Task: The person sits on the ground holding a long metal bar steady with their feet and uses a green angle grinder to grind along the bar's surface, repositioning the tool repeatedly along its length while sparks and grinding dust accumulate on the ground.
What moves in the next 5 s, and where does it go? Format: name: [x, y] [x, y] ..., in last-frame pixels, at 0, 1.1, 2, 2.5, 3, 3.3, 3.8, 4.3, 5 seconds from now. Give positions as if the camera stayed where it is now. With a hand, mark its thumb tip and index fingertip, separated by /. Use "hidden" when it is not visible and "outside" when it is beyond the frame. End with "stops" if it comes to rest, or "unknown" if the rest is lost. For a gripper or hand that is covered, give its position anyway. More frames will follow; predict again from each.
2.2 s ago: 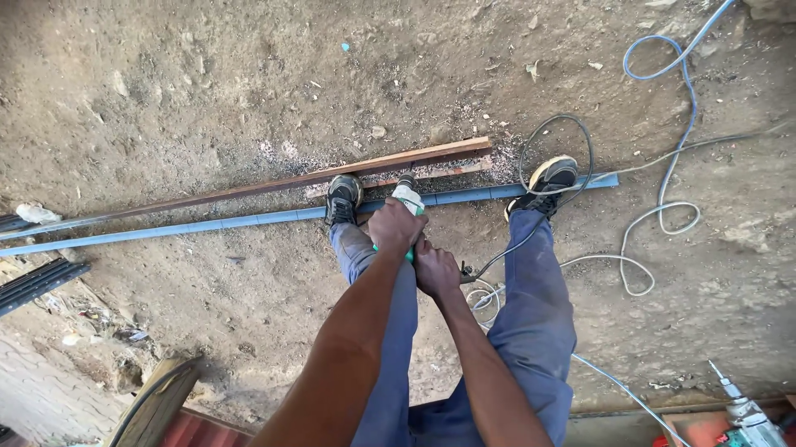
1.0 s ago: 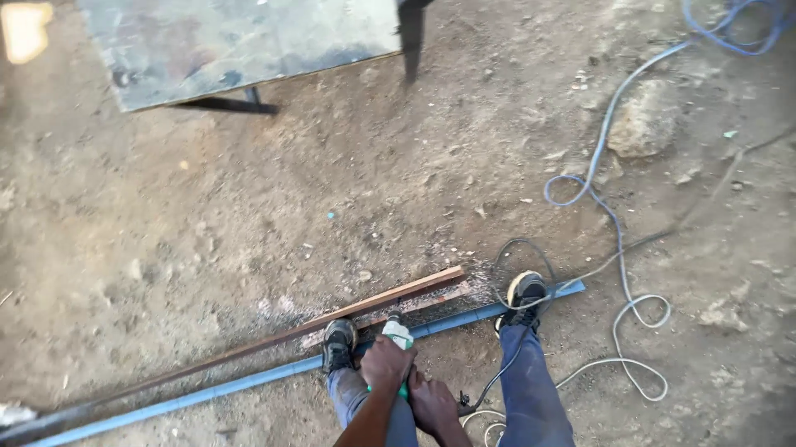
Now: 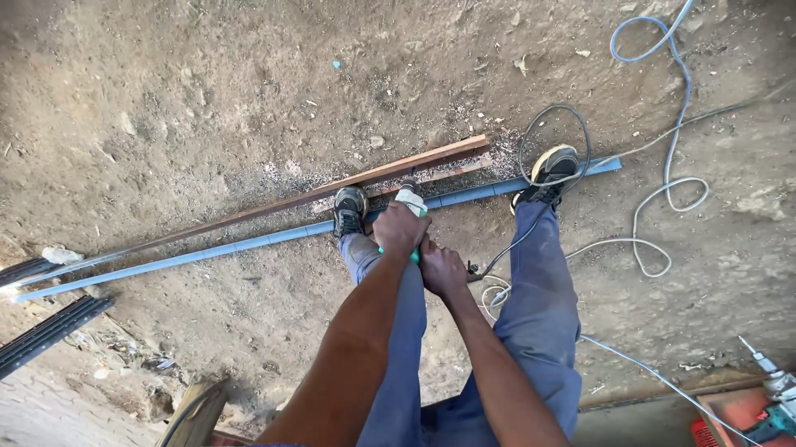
green and white corded drill: [413, 225] [416, 224] [415, 223] [414, 222] [415, 223] [415, 224] [417, 228] [412, 282] [402, 336]
left hand: [435, 214]/[396, 217] [432, 213]/[398, 213] [433, 210]/[397, 213] [434, 210]/[396, 213] [434, 212]/[396, 215] [429, 215]/[396, 215] [423, 221]/[399, 219] [421, 269]/[398, 263] [394, 298]/[391, 289]
right hand: [428, 261]/[428, 239] [432, 261]/[431, 241] [432, 257]/[431, 237] [431, 257]/[431, 239] [432, 257]/[431, 235] [435, 256]/[433, 234] [436, 259]/[433, 236] [421, 325]/[432, 290] [434, 184]/[441, 167]

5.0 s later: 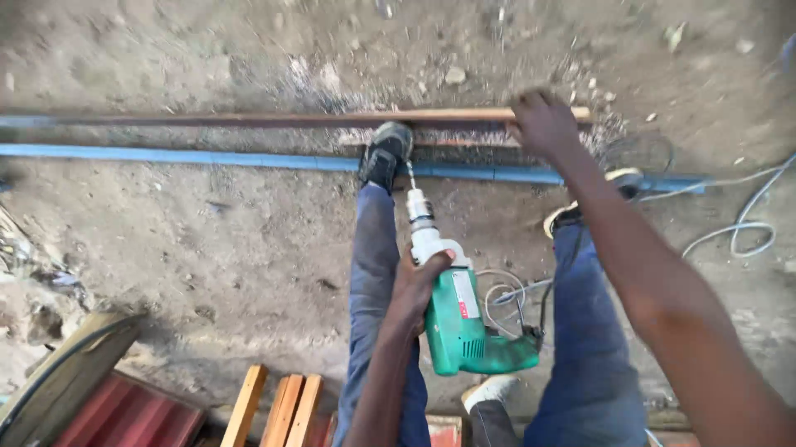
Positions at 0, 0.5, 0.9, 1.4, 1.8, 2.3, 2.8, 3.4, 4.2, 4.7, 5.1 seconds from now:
green and white corded drill: [454, 304] [492, 312] [473, 293] [466, 240] [477, 216] [480, 207] [477, 208] [480, 207] [476, 207] [472, 205] [467, 208]
long rusty brown metal bar: [292, 120] [289, 135] [277, 130] stops
left hand: [460, 251]/[440, 242] [467, 267]/[463, 260] [472, 236]/[462, 239] [490, 202]/[473, 207] [504, 178]/[486, 187] [500, 173]/[483, 181] [498, 174]/[476, 181] [498, 171]/[480, 179] [492, 170]/[476, 179] [490, 168]/[476, 178] [492, 176]/[473, 184]
right hand: [502, 128]/[515, 109] [513, 139]/[501, 123] [533, 205]/[529, 192] [466, 292]/[491, 254] [484, 265]/[504, 230] [488, 256]/[509, 221] [479, 256]/[504, 223] [486, 256]/[507, 219] [486, 261]/[505, 219] [478, 258]/[499, 217] [469, 256]/[489, 212]

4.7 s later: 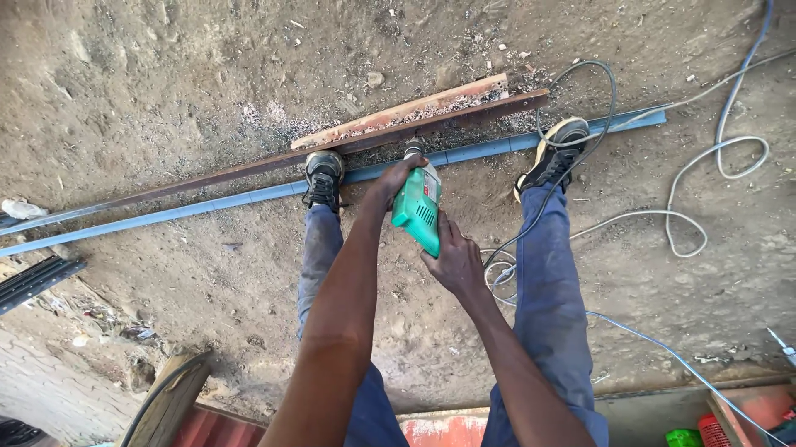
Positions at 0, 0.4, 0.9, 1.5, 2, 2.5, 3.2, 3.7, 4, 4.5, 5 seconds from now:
green and white corded drill: [418, 202] [411, 207] [404, 196] [401, 190] [405, 195] [405, 200] [401, 199] [404, 197] [406, 196] [410, 192] [414, 192]
left hand: [431, 164]/[425, 175] [427, 172]/[418, 182] [429, 192]/[386, 187] [427, 189]/[384, 185] [425, 188]/[386, 176] [431, 193]/[387, 164] [430, 187]/[389, 166] [433, 186]/[391, 162] [434, 185]/[392, 163] [440, 178]/[400, 162] [438, 175]/[401, 160]
right hand: [428, 253]/[440, 210] [420, 252]/[432, 207] [416, 246]/[419, 212] [414, 244]/[414, 214] [418, 251]/[419, 214] [412, 257]/[421, 215] [409, 258]/[418, 216] [409, 251]/[423, 208] [412, 251]/[425, 207] [419, 250]/[431, 205] [420, 253]/[434, 208]

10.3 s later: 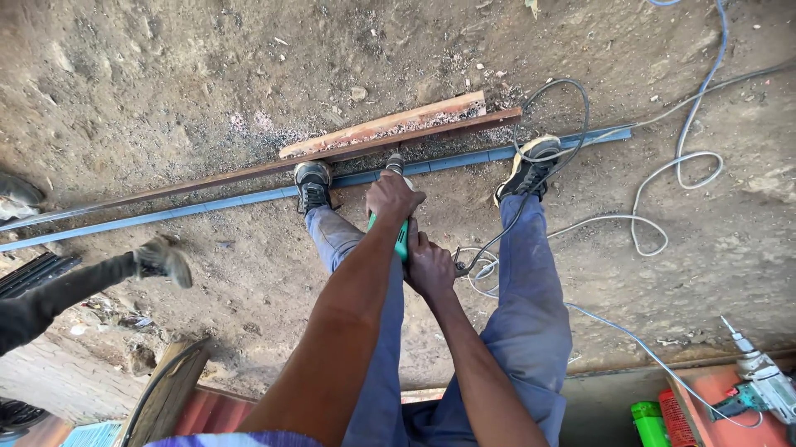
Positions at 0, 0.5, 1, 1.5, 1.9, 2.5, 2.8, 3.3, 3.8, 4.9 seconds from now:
right hand: [408, 261]/[413, 220] [408, 256]/[413, 228] [412, 253]/[412, 228] [408, 248]/[410, 219] stops

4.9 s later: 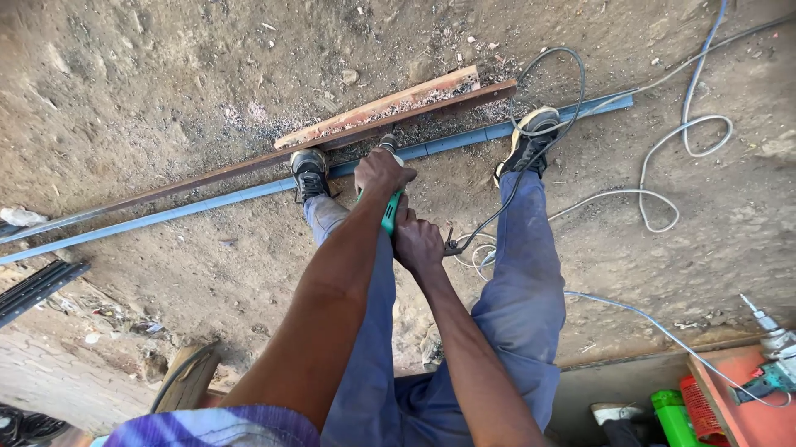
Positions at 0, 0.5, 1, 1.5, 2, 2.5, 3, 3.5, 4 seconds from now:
green and white corded drill: [387, 189] [387, 187] [380, 219] [346, 235] [345, 220] [355, 212] [349, 207] stops
left hand: [412, 179]/[376, 161] [415, 175]/[386, 156] [405, 203]/[380, 193] [370, 220]/[339, 201] [382, 214]/[343, 189] [385, 205]/[355, 185] [381, 199]/[346, 179] [379, 200]/[345, 177] [374, 195]/[346, 172]
right hand: [402, 230]/[405, 201] [404, 225]/[404, 196] [393, 251]/[394, 230] [367, 265]/[366, 250] [351, 271]/[360, 242] [362, 262]/[371, 234] [363, 255]/[366, 230] [367, 248]/[366, 229] [362, 244]/[363, 230]

